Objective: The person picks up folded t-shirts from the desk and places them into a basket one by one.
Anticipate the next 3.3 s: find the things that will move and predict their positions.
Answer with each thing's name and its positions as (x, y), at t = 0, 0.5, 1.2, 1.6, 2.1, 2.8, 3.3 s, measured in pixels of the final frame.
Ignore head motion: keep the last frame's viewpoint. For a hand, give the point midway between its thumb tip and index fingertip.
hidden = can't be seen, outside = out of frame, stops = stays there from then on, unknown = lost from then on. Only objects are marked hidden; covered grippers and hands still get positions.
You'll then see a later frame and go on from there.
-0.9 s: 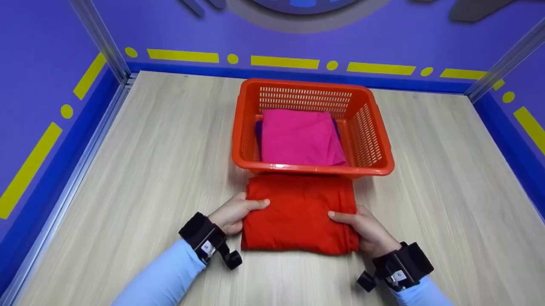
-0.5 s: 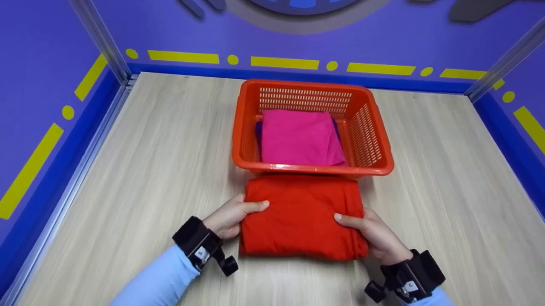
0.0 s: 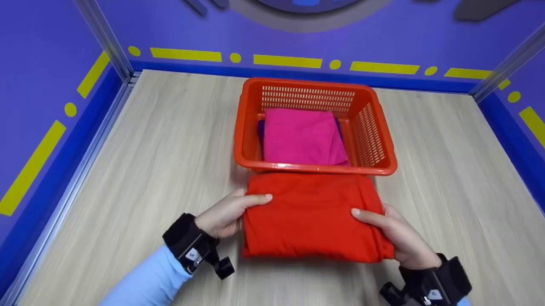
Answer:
folded red t-shirt: (315, 217) (324, 192) (317, 137) (312, 130) (309, 136) stops
left hand: (278, 200) (279, 174) (273, 137) (270, 123) (268, 127) (279, 138) (282, 139)
right hand: (353, 213) (369, 193) (362, 140) (350, 129) (347, 134) (336, 144) (339, 142)

